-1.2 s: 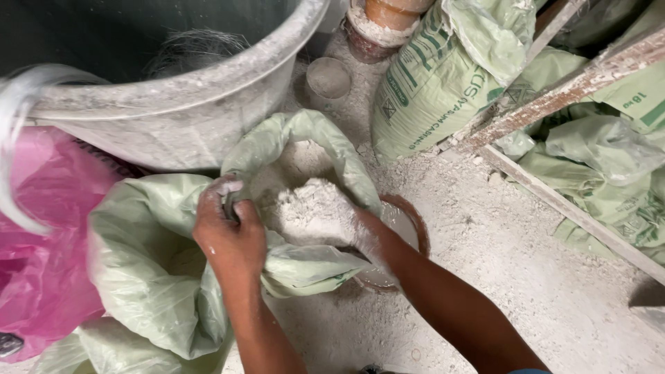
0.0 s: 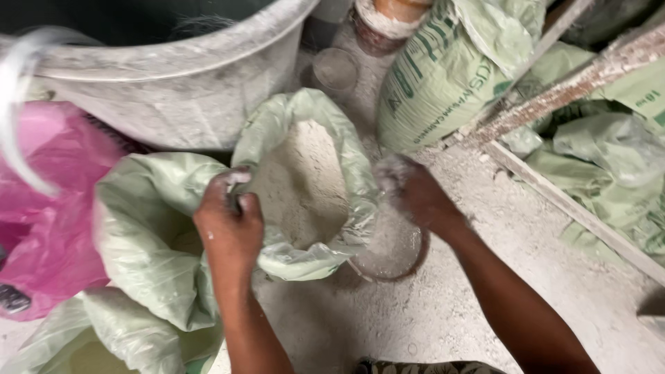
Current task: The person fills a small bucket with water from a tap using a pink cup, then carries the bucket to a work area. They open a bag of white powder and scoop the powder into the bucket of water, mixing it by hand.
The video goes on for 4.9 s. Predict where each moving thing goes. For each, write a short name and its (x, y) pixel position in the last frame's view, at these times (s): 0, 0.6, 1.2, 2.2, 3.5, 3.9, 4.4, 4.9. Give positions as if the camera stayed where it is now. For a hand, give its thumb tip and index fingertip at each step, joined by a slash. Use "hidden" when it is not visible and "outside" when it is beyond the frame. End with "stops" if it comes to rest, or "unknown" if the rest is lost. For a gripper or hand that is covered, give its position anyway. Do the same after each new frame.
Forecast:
small brown bucket: (387, 237) (387, 237) (387, 237) (387, 237) (387, 237) (387, 237) (377, 240) (433, 311)
left hand: (244, 198)/(245, 173) (242, 199)/(243, 174) (239, 193)/(241, 169) (246, 195)/(249, 169) (274, 190)/(270, 171) (371, 279)/(366, 278) (346, 264)/(341, 265) (358, 335)/(354, 341)
right hand: (380, 181)/(375, 185) (287, 214)/(291, 217) (324, 195)/(327, 193) (397, 198)/(398, 198) (391, 219)/(390, 204) (375, 251)/(379, 255) (408, 211)/(409, 216) (464, 290)/(465, 303)

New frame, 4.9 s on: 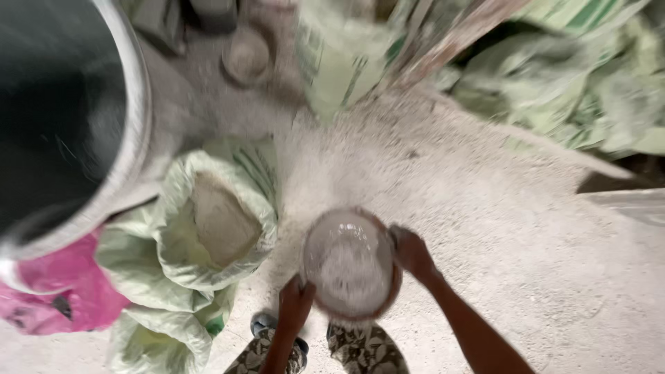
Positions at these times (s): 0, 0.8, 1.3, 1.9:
small brown bucket: (351, 264) outside outside outside
left hand: (311, 284)/(311, 286) (607, 82)/(547, 130) outside outside
right hand: (388, 234)/(392, 241) outside outside outside

